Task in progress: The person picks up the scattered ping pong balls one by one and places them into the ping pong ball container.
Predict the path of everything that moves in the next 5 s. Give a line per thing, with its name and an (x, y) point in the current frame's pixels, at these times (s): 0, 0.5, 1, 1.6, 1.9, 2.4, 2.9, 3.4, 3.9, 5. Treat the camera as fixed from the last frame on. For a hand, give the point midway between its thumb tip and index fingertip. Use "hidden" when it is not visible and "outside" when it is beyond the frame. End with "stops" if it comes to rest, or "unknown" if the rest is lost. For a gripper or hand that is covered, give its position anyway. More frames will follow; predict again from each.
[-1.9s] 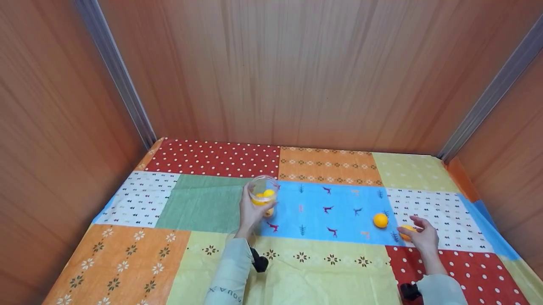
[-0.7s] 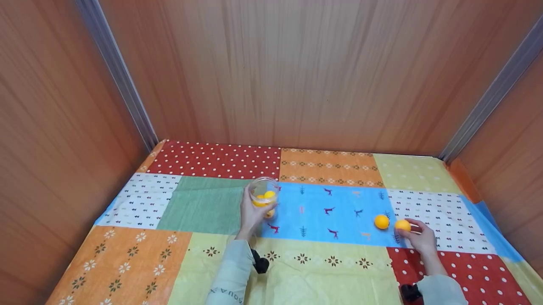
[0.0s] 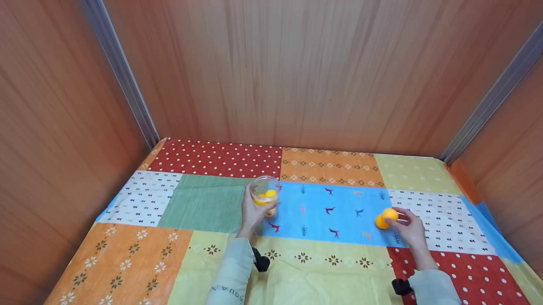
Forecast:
orange ping pong ball: (389, 215) (366, 208) (348, 202) (326, 194) (317, 192) (299, 187) (284, 182) (274, 178) hidden hidden
right hand: (386, 213) (362, 207) (344, 201) (322, 193) (312, 191) (295, 186) (279, 182) (269, 177) (274, 176) (311, 183)

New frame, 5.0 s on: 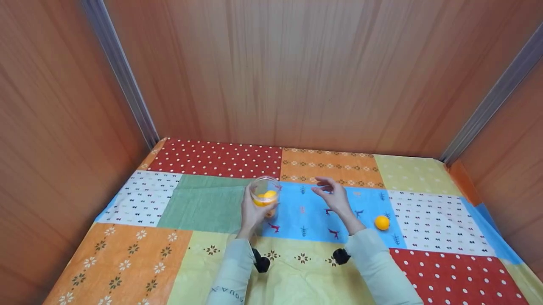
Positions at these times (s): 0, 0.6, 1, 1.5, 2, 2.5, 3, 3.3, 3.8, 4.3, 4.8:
orange ping pong ball: (382, 223) (382, 223) (382, 223) (382, 223) (382, 223) (382, 222) (381, 222) (377, 218) (362, 210) (347, 202) (328, 193)
right hand: (311, 184) (337, 187) (351, 192) (369, 201) (375, 209) (373, 217) (374, 219) (370, 216) (356, 207) (340, 200) (321, 190)

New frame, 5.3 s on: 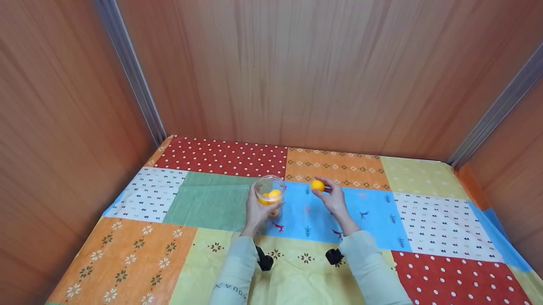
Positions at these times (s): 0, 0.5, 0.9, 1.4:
orange ping pong ball: (317, 186) (298, 183) (288, 178) (278, 176)
right hand: (310, 184) (291, 180) (280, 177) (269, 174)

